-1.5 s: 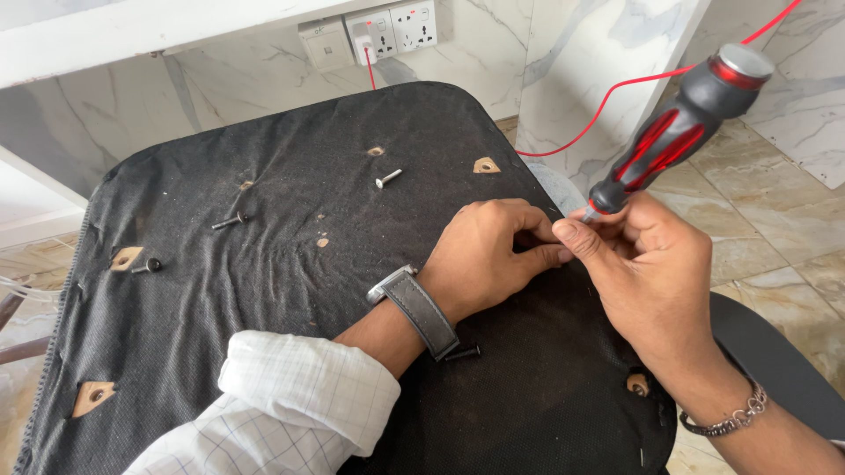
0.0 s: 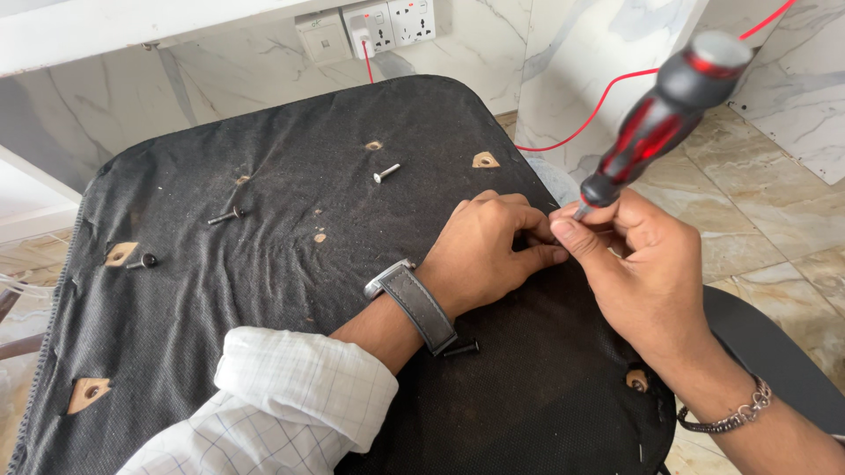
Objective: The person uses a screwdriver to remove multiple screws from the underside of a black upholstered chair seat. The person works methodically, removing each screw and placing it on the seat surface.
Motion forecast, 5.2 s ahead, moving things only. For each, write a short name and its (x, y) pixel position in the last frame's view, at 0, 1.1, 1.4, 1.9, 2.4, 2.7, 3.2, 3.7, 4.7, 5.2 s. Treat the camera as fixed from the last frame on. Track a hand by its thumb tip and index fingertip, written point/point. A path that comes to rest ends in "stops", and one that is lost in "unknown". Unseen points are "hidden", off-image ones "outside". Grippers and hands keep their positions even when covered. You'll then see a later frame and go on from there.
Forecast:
red and black screwdriver: (640, 142) (633, 124) (649, 148) (642, 154) (645, 144) (646, 142) (643, 142) (671, 149) (658, 122) (658, 130)
right hand: (561, 223)/(564, 226) (561, 226)/(565, 204) (566, 225)/(566, 219) (565, 227)/(567, 218) (566, 225)/(576, 214) (571, 221)/(557, 216) (573, 223)/(565, 218) (570, 224)/(576, 219) (572, 222)/(580, 211) (576, 218)/(560, 207)

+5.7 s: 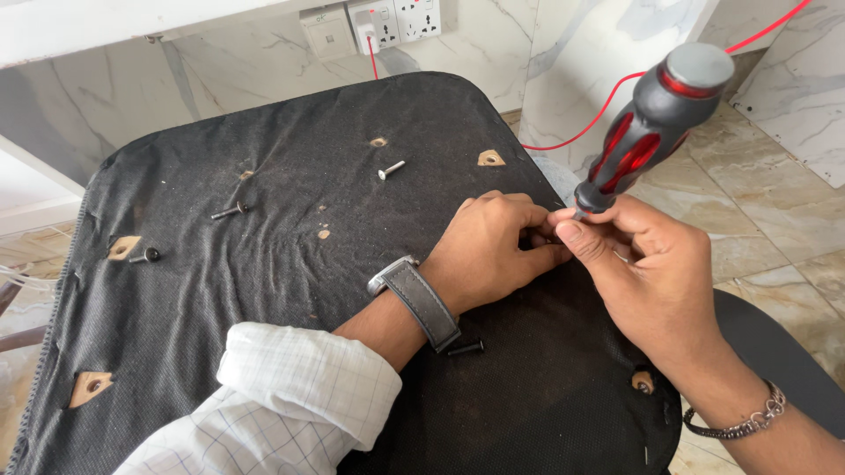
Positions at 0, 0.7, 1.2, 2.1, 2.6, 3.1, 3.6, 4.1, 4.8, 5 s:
red and black screwdriver: (631, 148) (667, 111) (673, 146) (650, 148) (598, 144) (676, 125) (647, 117) (652, 136) (650, 111) (695, 148)

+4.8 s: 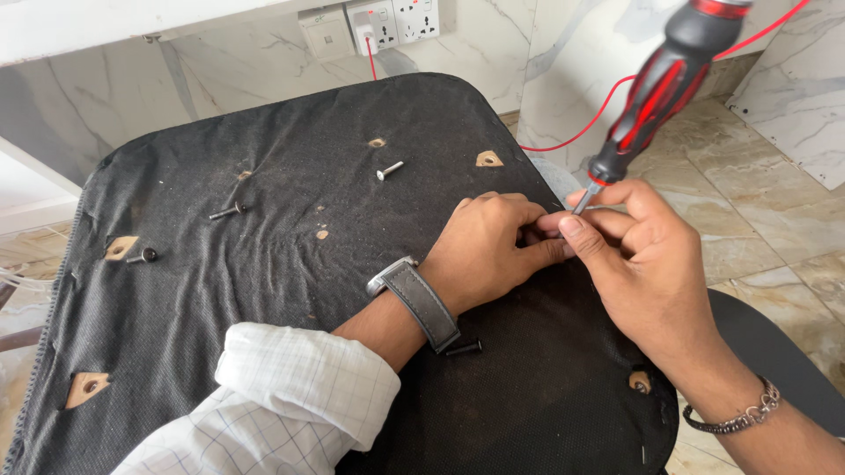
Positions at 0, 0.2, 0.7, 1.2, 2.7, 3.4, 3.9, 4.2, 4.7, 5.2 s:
red and black screwdriver: (648, 112) (693, 149) (650, 117) (639, 108) (564, 119) (573, 129) (618, 124) (627, 111) (638, 102) (631, 110)
left hand: (575, 248)/(543, 237) (575, 250)/(544, 237) (577, 250)/(541, 237) (579, 249)/(541, 238) (562, 242)/(544, 235) (558, 244)/(550, 232) (564, 244)/(547, 235) (567, 245)/(547, 236) stops
right hand: (569, 220)/(575, 213) (568, 222)/(572, 220) (568, 218)/(574, 214) (571, 218)/(566, 207) (552, 215)/(563, 210) (549, 222)/(564, 216) (561, 217)/(570, 221) (561, 214)/(560, 211) (568, 209)/(558, 204) (566, 212)/(558, 214)

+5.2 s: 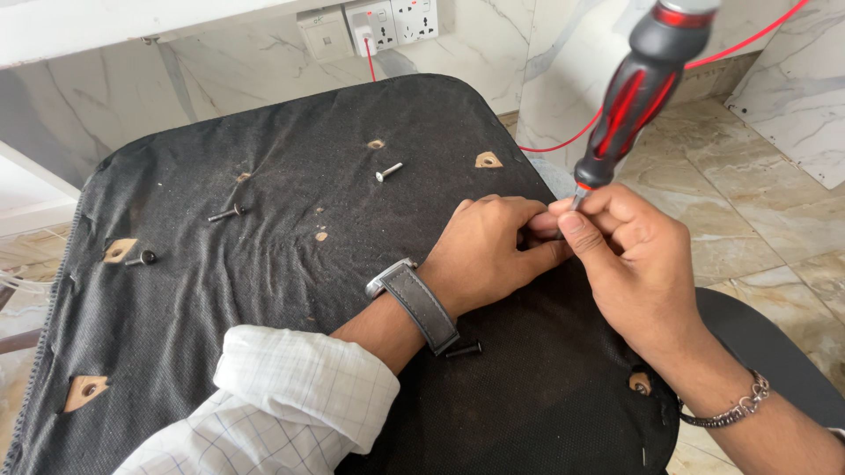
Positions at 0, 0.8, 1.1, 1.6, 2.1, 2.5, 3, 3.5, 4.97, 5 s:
red and black screwdriver: (630, 113) (636, 113) (626, 99) (638, 109) (653, 118) (599, 107) (614, 90) (637, 94) (630, 119) (626, 119)

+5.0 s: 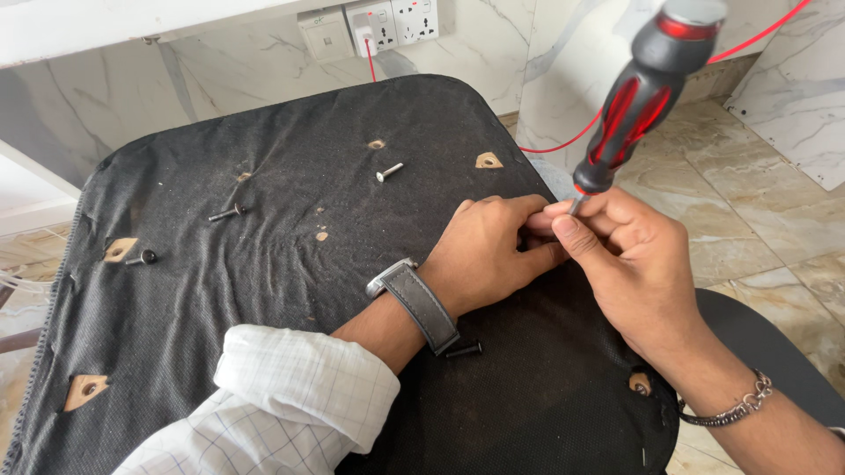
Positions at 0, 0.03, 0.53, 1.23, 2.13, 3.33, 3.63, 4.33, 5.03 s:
red and black screwdriver: (630, 121) (626, 121) (622, 102) (629, 104) (713, 122) (639, 111) (637, 115) (642, 104) (655, 115)
left hand: (570, 248)/(545, 233) (569, 248)/(544, 233) (571, 251)/(558, 223) (575, 252)/(553, 234) (571, 261)/(550, 240) (558, 263)/(556, 221) stops
right hand: (561, 221)/(555, 221) (561, 222)/(552, 220) (561, 217)/(568, 211) (566, 217)/(571, 215) (586, 205)/(591, 199) (563, 214)/(569, 219) (568, 215)/(557, 211) (566, 216)/(563, 211) (559, 218)/(564, 219)

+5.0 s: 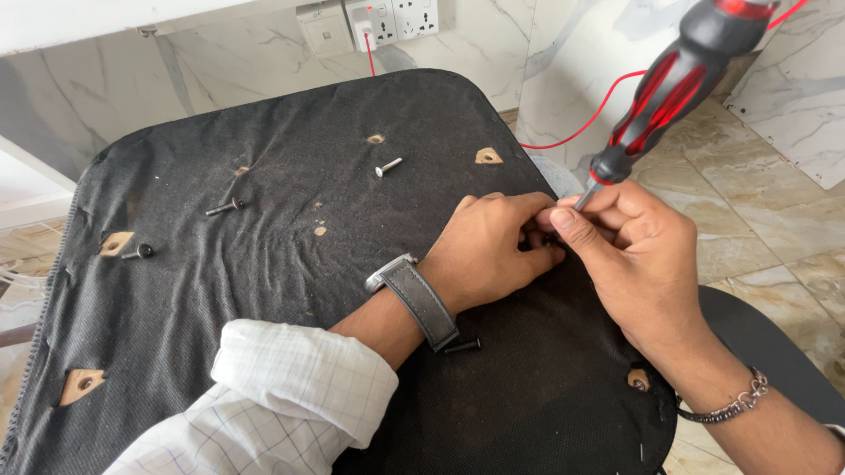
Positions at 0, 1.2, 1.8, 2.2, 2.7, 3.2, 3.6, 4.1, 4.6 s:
red and black screwdriver: (657, 111) (562, 122) (609, 101) (634, 120) (610, 107) (708, 137) (657, 116) (649, 114) (661, 113)
right hand: (561, 214)/(566, 216) (552, 221)/(557, 211) (562, 213)/(551, 209) (558, 219)/(568, 220) (553, 221)/(572, 214) (570, 210)/(567, 207) (564, 211)/(580, 197) (570, 212)/(574, 187) (574, 206)/(564, 207)

